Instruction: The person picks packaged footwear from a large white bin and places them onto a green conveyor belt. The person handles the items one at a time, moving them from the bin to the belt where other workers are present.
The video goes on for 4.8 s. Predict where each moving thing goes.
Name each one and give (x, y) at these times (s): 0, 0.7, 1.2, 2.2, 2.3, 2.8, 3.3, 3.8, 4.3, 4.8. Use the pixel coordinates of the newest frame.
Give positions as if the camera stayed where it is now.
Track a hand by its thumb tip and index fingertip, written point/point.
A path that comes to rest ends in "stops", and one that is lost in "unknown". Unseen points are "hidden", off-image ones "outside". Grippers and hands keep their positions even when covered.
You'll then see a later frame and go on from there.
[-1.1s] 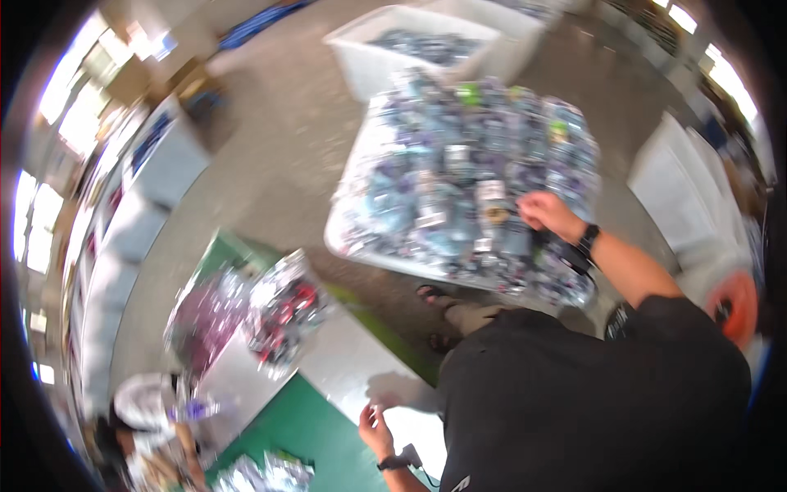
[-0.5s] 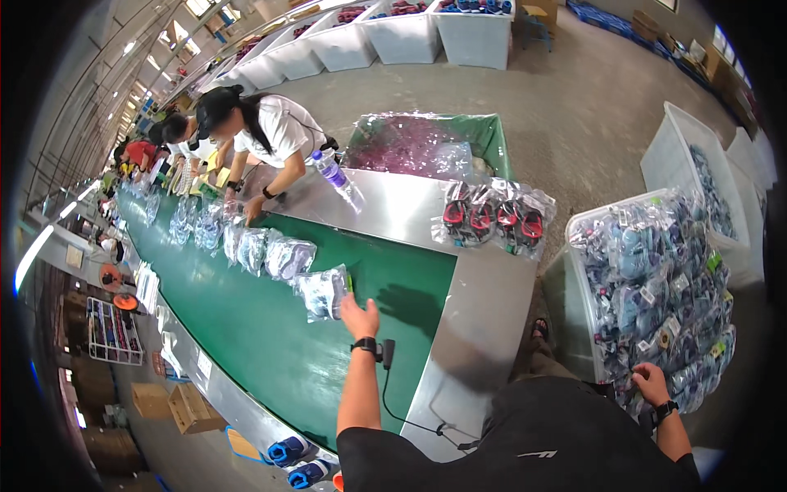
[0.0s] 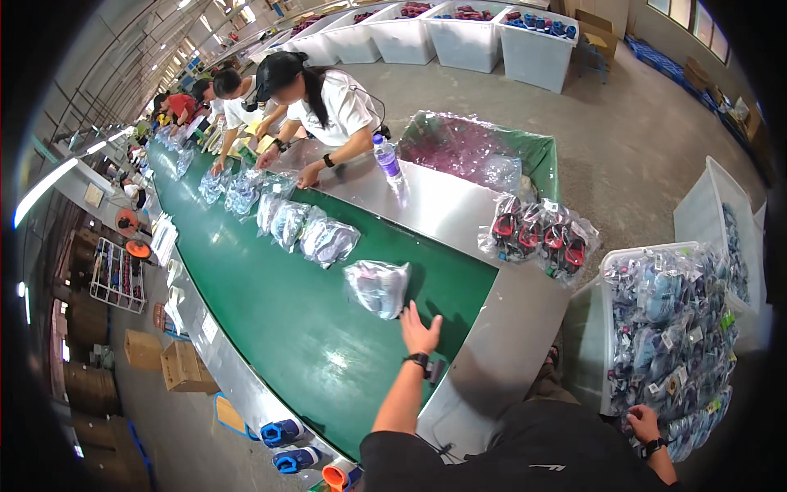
bagged pair of blue-purple shoes: (378, 288) (431, 301) (563, 378) (664, 453) (659, 451) (660, 448) (664, 437) (664, 437) (661, 439) (657, 437)
left hand: (437, 316)/(407, 303) (409, 316)/(418, 310) (499, 337)/(520, 346) (585, 404)/(580, 406) (583, 404)/(579, 405) (557, 410)/(553, 408) (546, 411)/(542, 407) (539, 411)/(535, 408) (530, 419)/(525, 415) (513, 425)/(508, 422)
right hand: (629, 420)/(630, 415) (626, 407)/(628, 400) (635, 382)/(630, 372) (642, 464)/(636, 462) (637, 457)/(632, 455) (639, 454)/(632, 451) (626, 468)/(620, 468) (643, 464)/(637, 463) (659, 442)/(675, 434) (655, 443)/(672, 435)

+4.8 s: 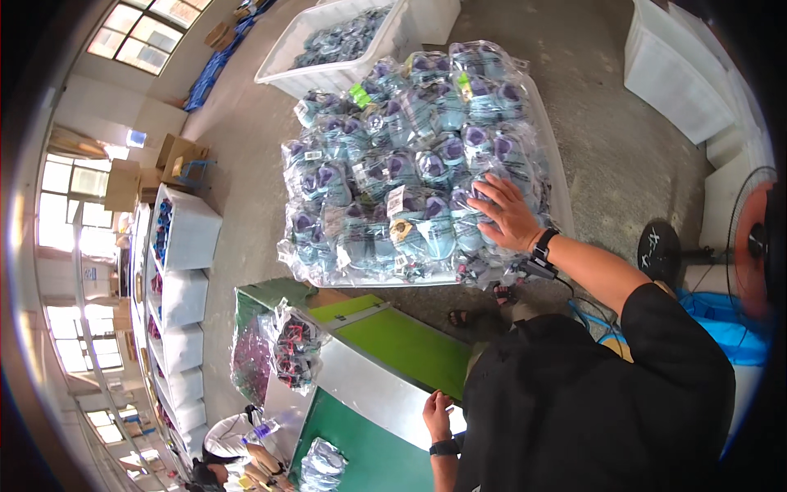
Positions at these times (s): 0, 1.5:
left hand: (439, 394)/(441, 391) (346, 439)/(342, 448)
right hand: (485, 223)/(473, 200) (387, 334)/(375, 328)

